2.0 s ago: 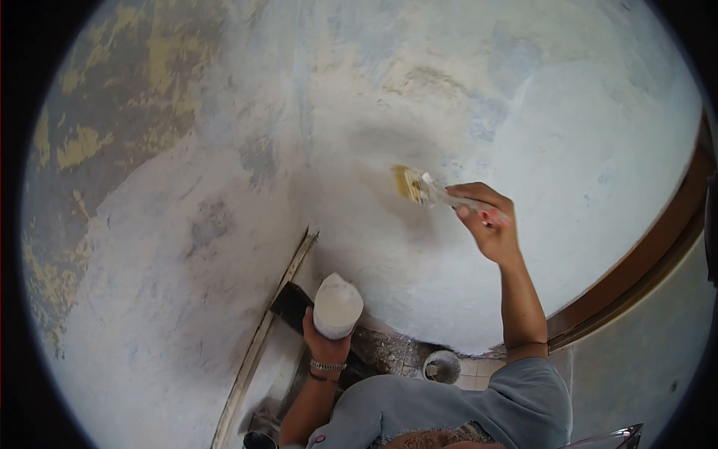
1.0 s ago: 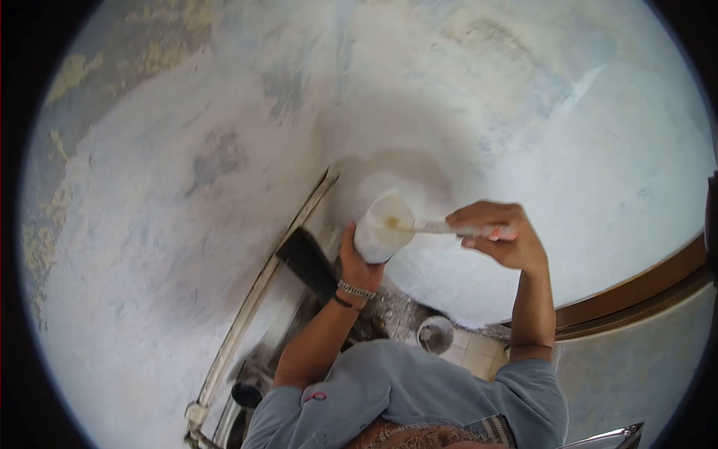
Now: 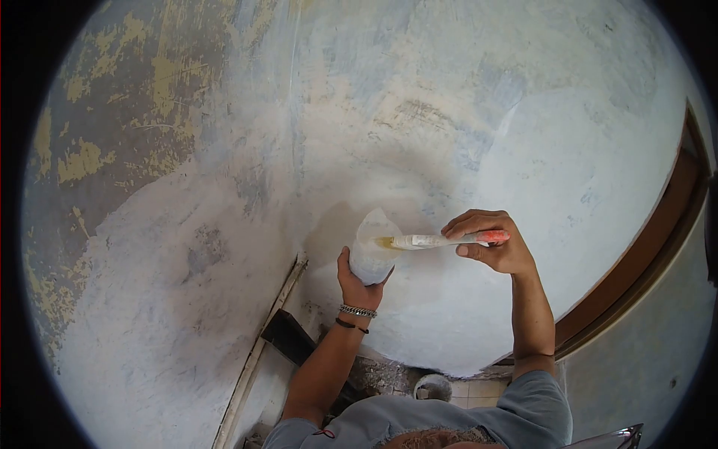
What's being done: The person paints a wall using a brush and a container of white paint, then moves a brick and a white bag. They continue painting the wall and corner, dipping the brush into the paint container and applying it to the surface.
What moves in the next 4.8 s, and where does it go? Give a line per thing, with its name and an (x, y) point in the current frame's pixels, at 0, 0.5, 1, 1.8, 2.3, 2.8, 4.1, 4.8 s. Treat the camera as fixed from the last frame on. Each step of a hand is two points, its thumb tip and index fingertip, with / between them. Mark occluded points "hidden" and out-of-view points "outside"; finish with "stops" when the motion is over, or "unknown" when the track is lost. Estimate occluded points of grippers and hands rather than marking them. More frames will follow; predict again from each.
paintbrush with red-tipped handle: (435, 240) (466, 83) (465, 46) (466, 165) (482, 193) (485, 183) (440, 222) (434, 125)
white plastic paint container: (374, 249) (364, 284) (346, 328) (330, 344) (323, 349) (333, 347) hidden (324, 354)
left hand: (345, 248)/(365, 238) (335, 281)/(355, 268) (314, 329)/(335, 315) (299, 344)/(319, 331) (297, 348)/(314, 336) (307, 344)/(326, 332) unknown
right hand: (458, 253)/(454, 238) (479, 90)/(478, 81) (472, 51)/(470, 45) (483, 166)/(479, 159) (481, 219)/(477, 209) (484, 189)/(484, 180) (446, 248)/(439, 241) (433, 158)/(426, 149)

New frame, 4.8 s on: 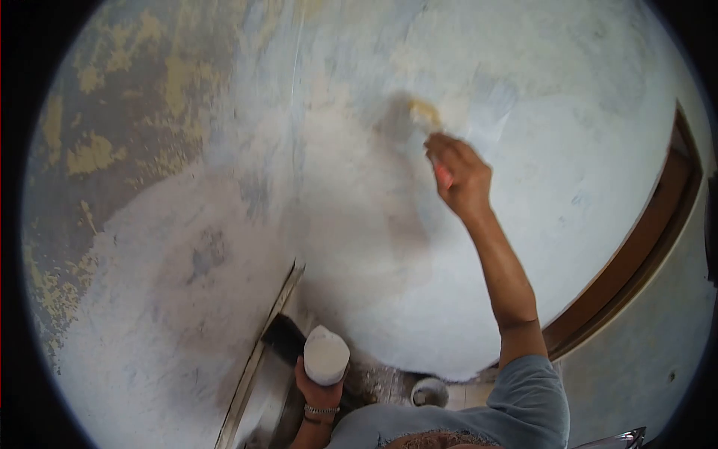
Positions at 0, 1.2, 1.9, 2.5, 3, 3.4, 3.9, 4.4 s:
paintbrush with red-tipped handle: (432, 132) outside outside (320, 196) (313, 214) (313, 210) (332, 292) (336, 327)
white plastic paint container: (325, 356) (299, 357) (301, 360) (301, 366) (301, 376) (299, 373) (296, 369) (297, 365)
left hand: (297, 359)/(313, 344) (272, 365)/(285, 347) (274, 366)/(289, 348) (278, 373)/(291, 353) (278, 381)/(296, 360) (275, 378)/(291, 358) (269, 378)/(281, 357) (272, 371)/(285, 353)
right hand: (431, 163)/(425, 155) outside outside (324, 197)/(326, 193) (326, 213)/(322, 211) (331, 216)/(329, 213) (346, 288)/(344, 286) (348, 314)/(347, 310)

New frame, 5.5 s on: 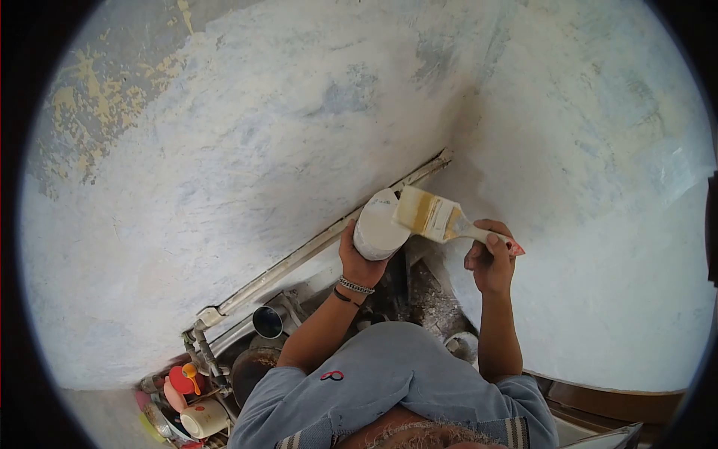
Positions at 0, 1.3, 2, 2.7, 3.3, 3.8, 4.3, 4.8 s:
paintbrush with red-tipped handle: (458, 226) (417, 130) (442, 103) (421, 226) (414, 230) (449, 226) (490, 175) (479, 113)
white plastic paint container: (380, 226) (351, 266) (346, 266) (347, 251) (362, 240) (378, 212) (390, 197) (352, 251)
left hand: (351, 222)/(374, 208) (322, 265)/(345, 249) (316, 266)/(341, 247) (316, 250)/(338, 232) (334, 234)/(360, 218) (346, 210)/(372, 198) (358, 196)/(382, 182) (320, 250)/(346, 230)
right hand: (491, 233)/(477, 223) (441, 147)/(433, 138) (462, 99)/(453, 102) (454, 204)/(444, 210) (425, 216)/(424, 221) (468, 260)/(463, 231) (509, 201)/(502, 180) (493, 109)/(487, 103)

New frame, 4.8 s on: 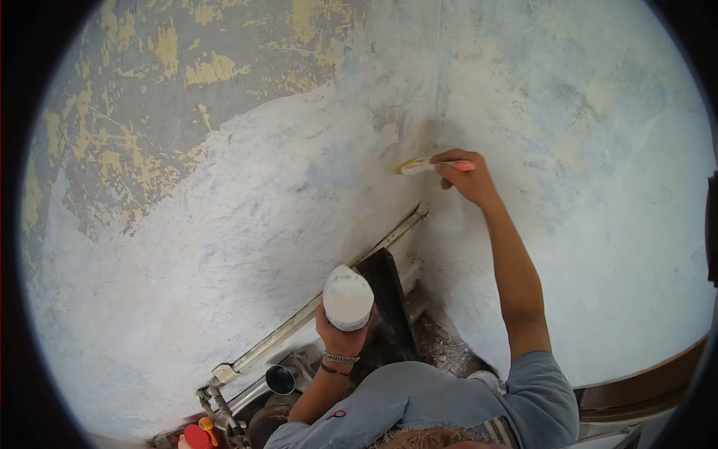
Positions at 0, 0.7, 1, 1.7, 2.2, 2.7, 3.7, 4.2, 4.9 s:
paintbrush with red-tipped handle: (430, 165) (440, 121) (445, 140) (441, 108) outside (415, 141) (446, 66) outside outside
white plastic paint container: (348, 299) (335, 313) (333, 313) (334, 317) (337, 315) (332, 319) (345, 307) (352, 309) (369, 307)
left hand: (320, 300)/(340, 282) (308, 316)/(330, 299) (308, 316)/(329, 299) (306, 319)/(329, 301) (310, 318)/(332, 299) (305, 322)/(325, 303) (314, 310)/(338, 291) (321, 311)/(344, 293) (338, 304)/(361, 289)
right hand: (440, 159)/(435, 155) (454, 121)/(447, 118) (455, 135)/(449, 131) (451, 97)/(448, 97) outside (425, 135)/(419, 129) (463, 60)/(451, 63) outside outside

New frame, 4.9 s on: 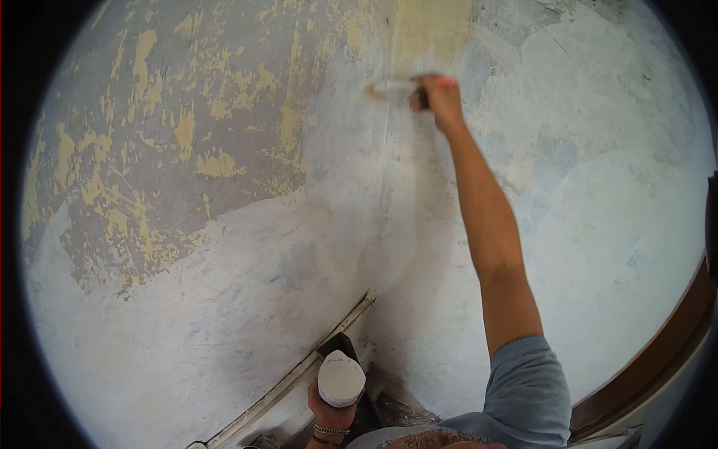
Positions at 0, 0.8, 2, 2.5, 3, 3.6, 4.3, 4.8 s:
paintbrush with red-tipped handle: (407, 85) (412, 58) (409, 312) (408, 312) (419, 308) (413, 278) (437, 212) (443, 170)
white plastic paint container: (340, 379) (336, 377) (365, 349) (358, 347) (369, 336) (375, 309) (390, 240) (396, 209)
left hand: (311, 379)/(330, 365) (305, 376)/(325, 363) (337, 344)/(357, 335) (334, 345)/(352, 337) (346, 332)/(366, 324) (352, 304)/(373, 295) (366, 239)/(385, 231) (368, 210)/(388, 203)
right hand: (419, 79)/(412, 84) (414, 62)/(413, 58) (420, 306)/(418, 302) (422, 305)/(418, 301) (429, 303)/(428, 299) (420, 279)/(415, 273) (454, 216)/(443, 205) (463, 169)/(453, 163)

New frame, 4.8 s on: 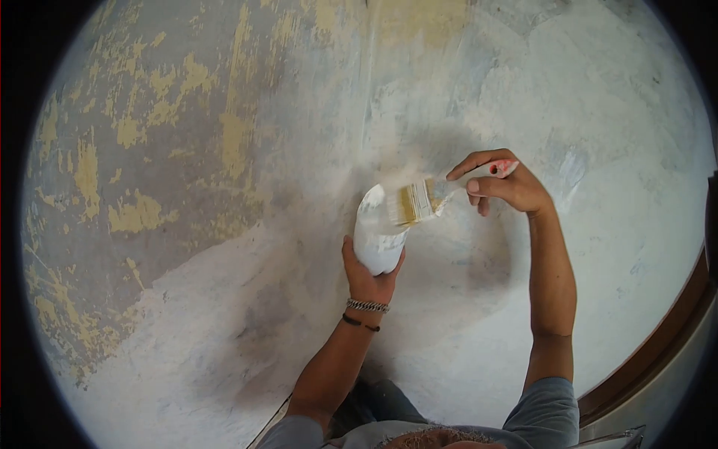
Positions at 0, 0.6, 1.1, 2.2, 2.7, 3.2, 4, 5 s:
paintbrush with red-tipped handle: (444, 190) (447, 184) (448, 178) outside (390, 77) outside hidden (398, 101)
white plastic paint container: (380, 232) (385, 228) (384, 219) (375, 309) (375, 325) (372, 329) (373, 338) (364, 341)
left hand: (346, 237)/(370, 225) (351, 231)/(375, 218) (350, 225)/(373, 213) (340, 308)/(371, 297) (341, 324)/(368, 314) (338, 328)/(365, 318) (340, 337)/(366, 326) (332, 341)/(358, 330)
right hand: (472, 190)/(456, 180) (474, 187)/(457, 176) (471, 172)/(467, 163) outside (406, 80)/(390, 72) outside outside (410, 112)/(400, 97)

